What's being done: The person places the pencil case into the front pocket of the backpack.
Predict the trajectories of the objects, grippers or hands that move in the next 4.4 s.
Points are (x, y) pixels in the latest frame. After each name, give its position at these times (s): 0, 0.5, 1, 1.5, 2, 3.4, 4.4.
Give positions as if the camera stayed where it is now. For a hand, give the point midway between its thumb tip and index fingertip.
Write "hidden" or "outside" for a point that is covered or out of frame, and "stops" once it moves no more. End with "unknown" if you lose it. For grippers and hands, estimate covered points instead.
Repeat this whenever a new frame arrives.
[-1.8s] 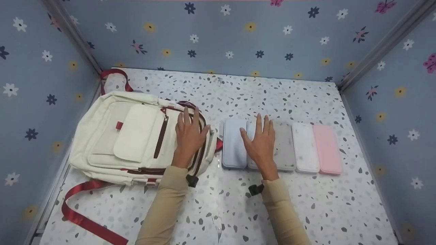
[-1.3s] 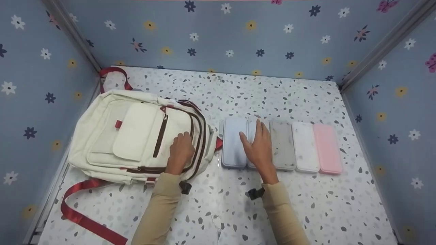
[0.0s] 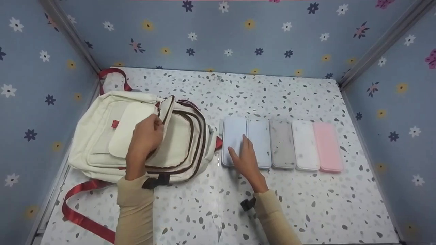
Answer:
light blue pencil case: (234, 140) (234, 140) (234, 141) (233, 140) (232, 139) (232, 127) (197, 136)
left hand: (157, 122) (140, 116) (132, 115) (128, 116) stops
right hand: (232, 138) (233, 141) (227, 147) (220, 149) (222, 148) (230, 138) (200, 146)

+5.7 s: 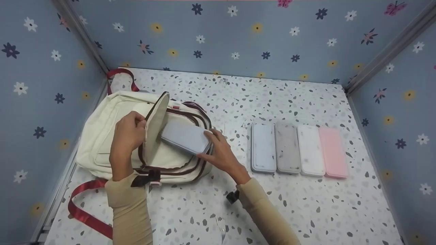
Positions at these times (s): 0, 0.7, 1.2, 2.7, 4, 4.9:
light blue pencil case: (185, 137) (177, 132) (172, 132) (169, 133) stops
right hand: (196, 140) (184, 134) (176, 132) (175, 132) (174, 130) (197, 136)

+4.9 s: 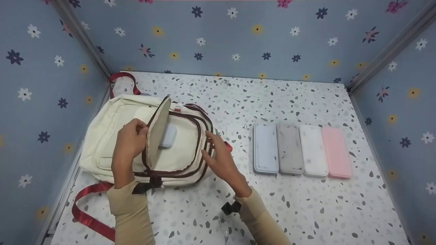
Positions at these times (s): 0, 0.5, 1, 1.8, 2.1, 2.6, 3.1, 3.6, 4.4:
right hand: (199, 138) (221, 140) (240, 138) (261, 149) (261, 152) (258, 156) (256, 158) (257, 157) (263, 150)

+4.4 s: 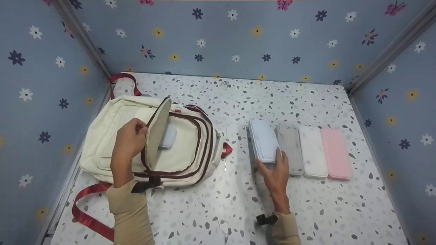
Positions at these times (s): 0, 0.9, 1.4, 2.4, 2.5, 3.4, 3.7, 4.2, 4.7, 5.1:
light blue pencil case with scuffs: (264, 141) (255, 132) (240, 133) (208, 149) (204, 153) (181, 165) (178, 162) (173, 158) (169, 156) (167, 156)
right hand: (263, 151) (257, 144) (246, 146) (219, 158) (215, 160) (193, 167) (187, 164) (182, 156) (176, 153) (171, 153)

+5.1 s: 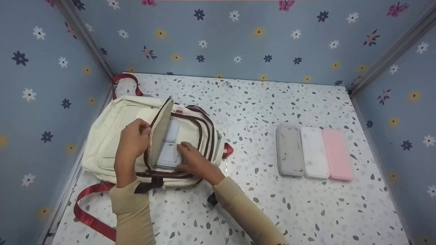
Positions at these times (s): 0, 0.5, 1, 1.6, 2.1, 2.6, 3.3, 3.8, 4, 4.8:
right hand: (172, 153) (175, 152) (171, 154) (172, 152) (191, 151) (213, 149) (249, 146) (269, 149) (274, 151) (289, 158)

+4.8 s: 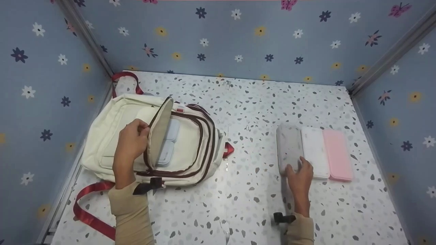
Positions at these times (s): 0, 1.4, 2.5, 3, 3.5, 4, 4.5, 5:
gray pencil case: (290, 149) (288, 147) (282, 139) (276, 135) (256, 133) (227, 135) (207, 139) (193, 139)
right hand: (290, 158) (284, 159) (281, 153) (276, 148) (262, 145) (237, 145) (218, 147) (205, 145)

